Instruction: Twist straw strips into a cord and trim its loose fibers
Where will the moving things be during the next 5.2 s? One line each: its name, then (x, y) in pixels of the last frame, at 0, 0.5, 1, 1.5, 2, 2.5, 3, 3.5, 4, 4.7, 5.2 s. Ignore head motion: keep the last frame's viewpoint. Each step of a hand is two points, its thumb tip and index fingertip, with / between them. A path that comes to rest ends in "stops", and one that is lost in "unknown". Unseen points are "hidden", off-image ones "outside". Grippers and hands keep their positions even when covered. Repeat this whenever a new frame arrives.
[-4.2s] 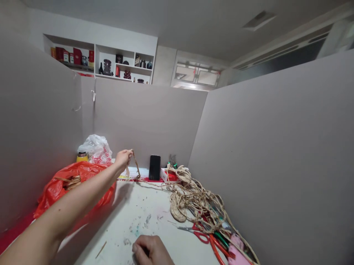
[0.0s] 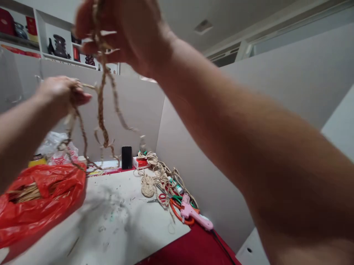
braided straw cord: (102, 118) (139, 214) (105, 170) (120, 156) (133, 143) (127, 189) (122, 188) (121, 180) (116, 178) (117, 174) (117, 180)
left hand: (80, 86)/(80, 88) (117, 132)/(114, 135) (102, 124)/(100, 127) (123, 115)/(123, 119) (99, 151)/(96, 154) (122, 191)/(122, 196) (119, 190)/(119, 195) (117, 186)/(117, 192) (114, 179)/(114, 186) (107, 173)/(107, 178) (106, 171)/(105, 177)
right hand: outside/(101, 22) (197, 74)/(177, 90) (164, 144)/(164, 141) (118, 174)/(116, 159) (159, 142)/(158, 140) (131, 183)/(133, 191) (128, 179)/(129, 187) (125, 177)/(125, 178) (117, 171)/(120, 171) (117, 177)/(120, 174) (122, 179)/(122, 181)

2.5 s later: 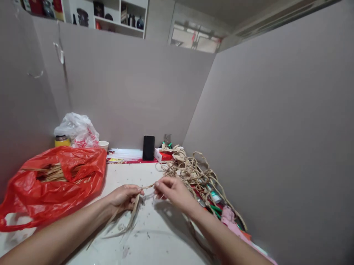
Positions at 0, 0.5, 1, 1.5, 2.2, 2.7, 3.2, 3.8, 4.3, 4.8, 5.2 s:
braided straw cord: (149, 186) (143, 183) (142, 173) (138, 173) (138, 166) (138, 174) (133, 181) (134, 180) (142, 176) (152, 154) (137, 175)
left hand: (144, 189)/(142, 193) (140, 185)/(139, 190) (137, 180)/(137, 187) (135, 174)/(135, 182) (127, 164)/(127, 170) (126, 162)/(124, 168) (131, 165)/(130, 174) (132, 168)/(132, 175) (119, 158)/(121, 166) (115, 159)/(114, 166) (126, 165)/(126, 171)
right hand: (156, 181)/(157, 191) (151, 174)/(151, 182) (147, 171)/(147, 172) (140, 164)/(143, 165) (138, 171)/(141, 167) (144, 175)/(144, 175) (136, 184)/(135, 183) (135, 178)/(132, 175) (162, 159)/(162, 158) (203, 147)/(202, 146) (145, 169)/(142, 161)

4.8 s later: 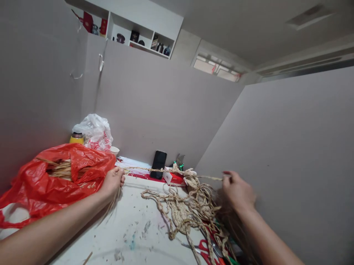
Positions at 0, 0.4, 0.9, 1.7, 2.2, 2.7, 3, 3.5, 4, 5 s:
braided straw cord: (166, 171) (147, 191) (151, 188) (150, 191) (150, 195) (150, 199) (153, 205) (158, 207) (157, 208) (143, 188)
left hand: (127, 168)/(123, 174) (138, 176)/(135, 184) (150, 190)/(148, 198) (141, 204)/(146, 204) (141, 208)/(152, 206) (140, 217)/(150, 216) (145, 225)/(150, 226) (146, 224)/(151, 222) (151, 223)/(156, 225) (143, 193)/(141, 197)
right hand: (225, 177)/(223, 175) (156, 187)/(153, 176) (156, 183)/(158, 184) (153, 193)/(149, 190) (148, 198)/(148, 200) (149, 205)/(151, 205) (152, 214)/(155, 217) (157, 211)/(159, 215) (159, 209)/(163, 213) (144, 174)/(144, 173)

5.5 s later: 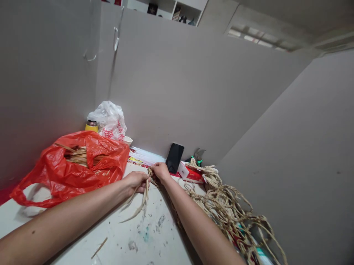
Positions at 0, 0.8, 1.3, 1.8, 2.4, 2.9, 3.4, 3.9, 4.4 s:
left hand: (151, 174)/(151, 179) (152, 177)/(147, 181) (151, 176)/(148, 179) (152, 177)/(149, 180) (150, 178)/(145, 181) (149, 181)/(148, 184) (151, 182)/(150, 185) (154, 182)/(151, 183) (151, 182)/(152, 181)
right hand: (149, 164)/(150, 164) (152, 165)/(152, 165) (144, 179)/(146, 185) (147, 180)/(149, 186) (147, 182)/(153, 187) (149, 185)/(152, 191) (150, 184)/(148, 192) (147, 196)/(145, 200) (155, 174)/(155, 183)

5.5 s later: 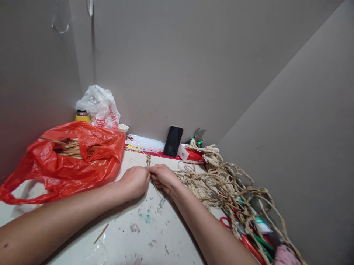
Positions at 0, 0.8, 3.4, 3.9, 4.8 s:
braided straw cord: (149, 163) (149, 165) (141, 163) (150, 163) (150, 163)
left hand: (150, 179)/(150, 181) (150, 171)/(145, 175) (150, 164)/(151, 168) (151, 167)/(146, 169) (152, 168)/(150, 172)
right hand: (145, 167)/(145, 173) (148, 173)/(153, 176) (139, 153)/(145, 155) (157, 168)/(161, 170) (154, 170)/(155, 177)

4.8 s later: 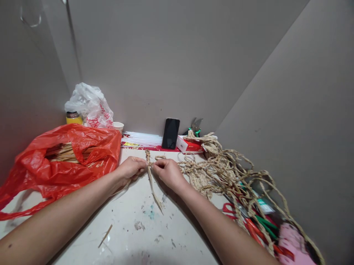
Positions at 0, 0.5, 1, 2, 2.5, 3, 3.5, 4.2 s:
right hand: (153, 166)/(155, 173) (153, 166)/(151, 172) (151, 166)/(150, 174) (150, 162)/(149, 164) (145, 168)/(147, 171) (147, 167)/(154, 171) stops

